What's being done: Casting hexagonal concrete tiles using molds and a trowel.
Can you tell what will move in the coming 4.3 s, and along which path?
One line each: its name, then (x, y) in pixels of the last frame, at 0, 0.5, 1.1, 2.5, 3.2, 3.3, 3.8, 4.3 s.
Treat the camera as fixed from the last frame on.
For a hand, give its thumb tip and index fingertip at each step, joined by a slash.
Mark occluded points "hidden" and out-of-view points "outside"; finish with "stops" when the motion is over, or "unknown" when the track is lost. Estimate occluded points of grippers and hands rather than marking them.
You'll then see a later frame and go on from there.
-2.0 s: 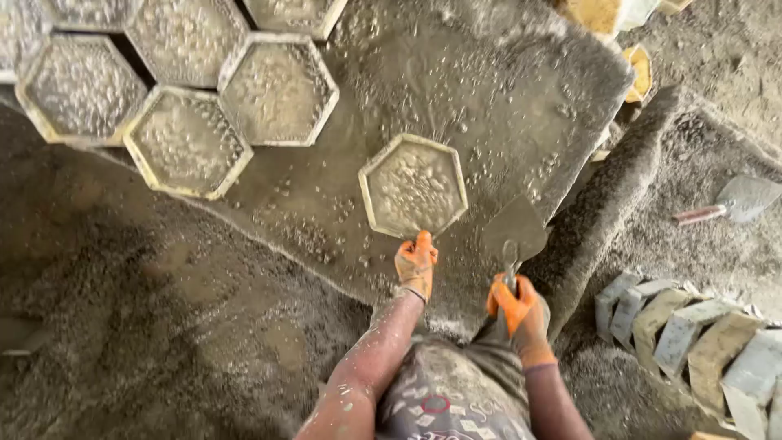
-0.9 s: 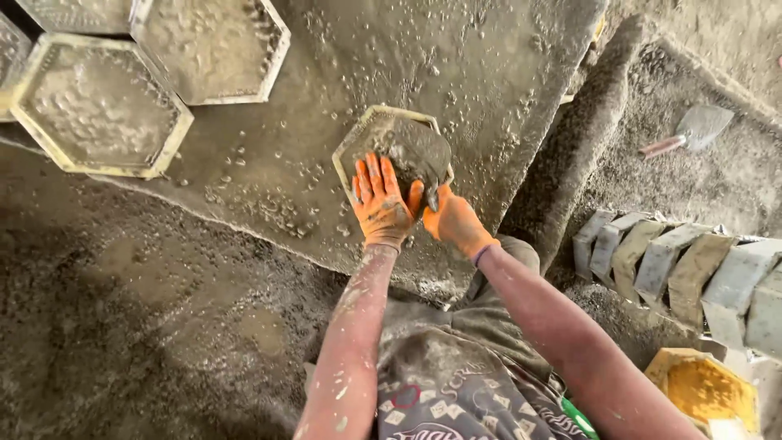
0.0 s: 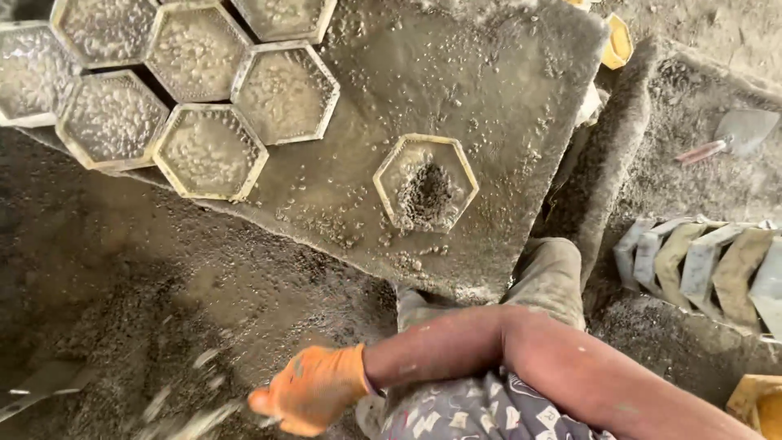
cement-covered metal trowel: (214, 413) (425, 171) (423, 222) (490, 186) (522, 228) (507, 229) (494, 251) (487, 226)
white hexagonal mold with concrete: (285, 93) (285, 93) (285, 93) (285, 93) (285, 93) (285, 93) (271, 132) (423, 208)
left hand: (268, 325)/(254, 303) (371, 313)/(354, 303) (335, 336)/(327, 337) (359, 285)/(344, 273) (384, 127)/(381, 137) (298, 135)/(311, 153) (312, 176)/(311, 177) (412, 254)/(407, 267)
right hand: (295, 416)/(285, 400) (457, 205)/(456, 184) (446, 262)/(453, 243) (487, 223)/(485, 220) (524, 266)/(522, 254) (510, 270)/(508, 256) (501, 288)/(498, 280) (485, 280)/(491, 261)

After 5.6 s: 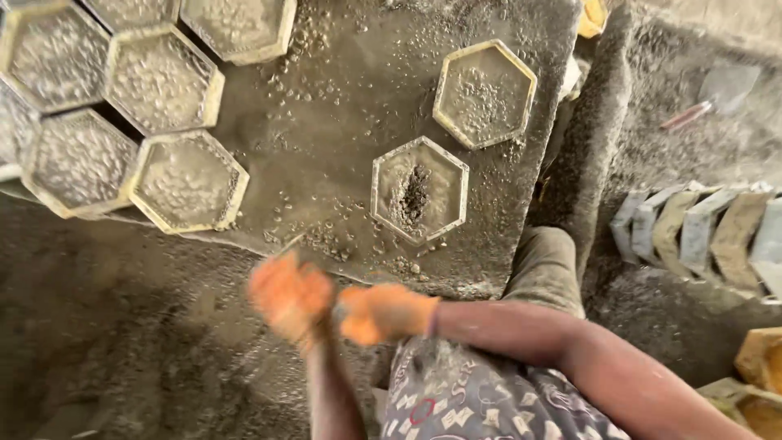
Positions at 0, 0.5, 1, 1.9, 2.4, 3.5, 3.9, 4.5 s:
cement-covered metal trowel: (328, 306) (368, 202) (456, 210) (520, 221) (514, 187) (529, 183) stops
white hexagonal mold with concrete: (419, 189) (419, 189) (419, 189) (493, 198) (569, 173) (659, 151) outside outside
left hand: (309, 266)/(292, 255) (294, 396)/(283, 383) (344, 240)/(329, 233) (377, 221)/(371, 229) (424, 222)/(414, 231) (428, 182)/(417, 189) (682, 153)/(667, 142) outside
right hand: (361, 323)/(362, 319) (406, 218)/(408, 222) (467, 273)/(459, 244) (504, 257)/(498, 258) (502, 221)/(485, 223) (502, 186)/(508, 191) (763, 250)/(756, 254) outside

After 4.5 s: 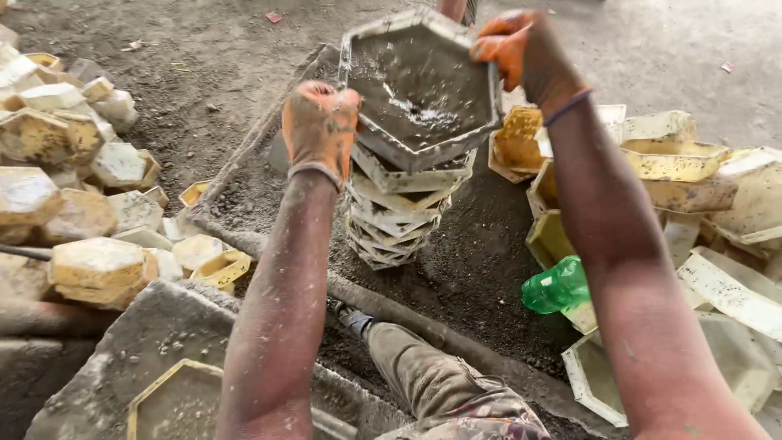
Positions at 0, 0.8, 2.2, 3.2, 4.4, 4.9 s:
white hexagonal mold with concrete: (420, 86) (417, 107) hidden hidden hidden hidden
left hand: (341, 97)/(336, 102) (316, 189)/(323, 191) outside outside outside outside
right hand: (474, 51)/(469, 52) (466, 90)/(460, 87) outside outside outside outside

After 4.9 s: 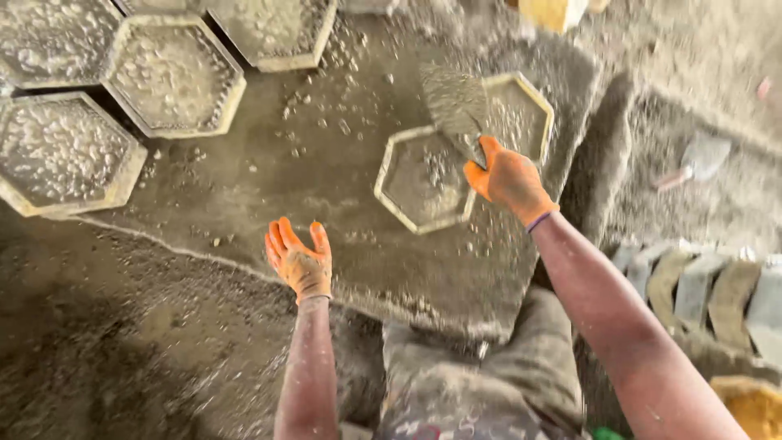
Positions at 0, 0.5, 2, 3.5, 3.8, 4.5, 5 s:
cement-covered metal trowel: (457, 112) (397, 29) (392, 96) (434, 245) (428, 236) (411, 230) (426, 230)
cream hexagonal mold with concrete: (426, 178) (426, 178) (426, 178) (347, 168) (355, 167) (353, 192) (356, 196)
left hand: (318, 226)/(282, 218) (325, 86)/(278, 70) (327, 263)/(324, 253) (355, 202)/(352, 210) (353, 209)/(353, 220) (352, 236)/(351, 248) (359, 239)/(353, 250)
right hand: (468, 165)/(481, 141) (416, 54)/(425, 63) (401, 156)/(414, 138) (430, 285)/(432, 281) (425, 284)/(428, 276) (421, 288)/(411, 274) (430, 275)/(434, 270)

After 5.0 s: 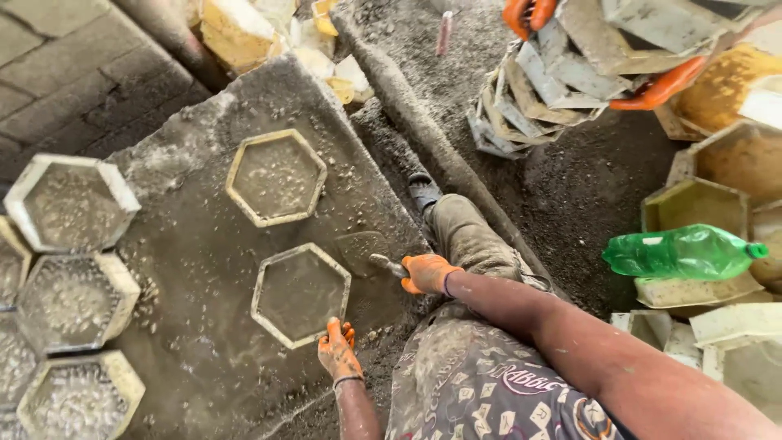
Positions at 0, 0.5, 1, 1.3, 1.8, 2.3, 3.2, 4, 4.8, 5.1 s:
cement-covered metal trowel: (369, 255) (366, 257) (366, 259) (370, 263) (360, 245) (383, 241) stops
yellow hexagonal mold with concrete: (276, 177) (276, 177) (276, 177) (276, 177) (276, 177) (276, 177) (276, 177) (276, 177) (389, 192) (582, 107)
cream hexagonal mold with concrete: (301, 295) (300, 297) (302, 300) (306, 300) (306, 306) (302, 304) (625, 76) (639, 80) stops
left hand: (334, 317)/(341, 325) (330, 322)/(337, 329) (330, 323)/(337, 330) (334, 325)/(340, 327) (316, 352)/(318, 355) (296, 351)/(297, 354) (583, 72)/(570, 77) (380, 224)/(365, 224) (348, 226)/(345, 228) (523, 111)/(514, 114)
right hand: (405, 282)/(408, 270) (400, 284)/(404, 273) (401, 284)/(405, 274) (400, 283)/(404, 272) (395, 272)/(398, 260) (317, 272)/(318, 266) (684, 57)/(683, 53) (588, 149)/(575, 138) (430, 173)/(428, 161) (630, 110)/(635, 97)

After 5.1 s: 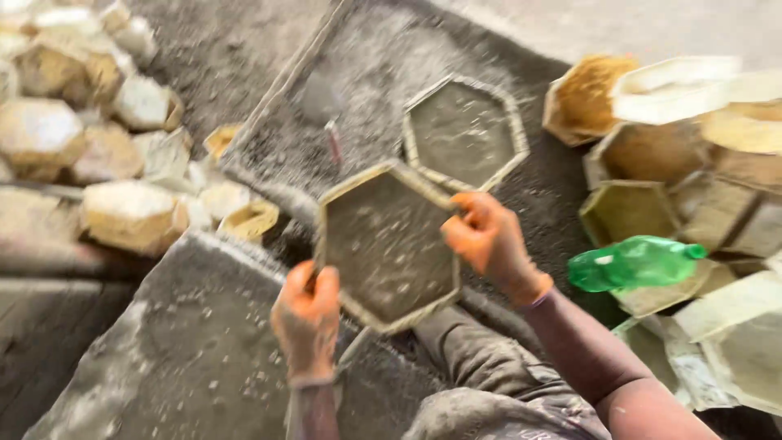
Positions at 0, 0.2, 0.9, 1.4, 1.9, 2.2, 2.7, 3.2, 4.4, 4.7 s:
cement-covered metal trowel: (348, 354) (348, 354) (348, 354) (348, 354) (292, 358) (325, 389) (363, 395) (359, 382) stops
yellow hexagonal mold with concrete: (387, 246) (477, 140) (465, 118) (465, 118) hidden hidden hidden hidden hidden hidden
left hand: (323, 268)/(319, 265) (412, 152)/(411, 157) (425, 194)/(422, 195) (348, 438)/outside outside (348, 439)/outside outside outside outside (318, 397)/(337, 401)
right hand: (447, 223)/(449, 204) (537, 130)/(539, 115) (556, 125)/(557, 116) (385, 308)/(377, 281) (361, 296)/(356, 284) (384, 337)/(388, 317) (400, 336)/(401, 319) (393, 327)/(399, 315) (413, 354)/(421, 344) (411, 359)/(418, 349)

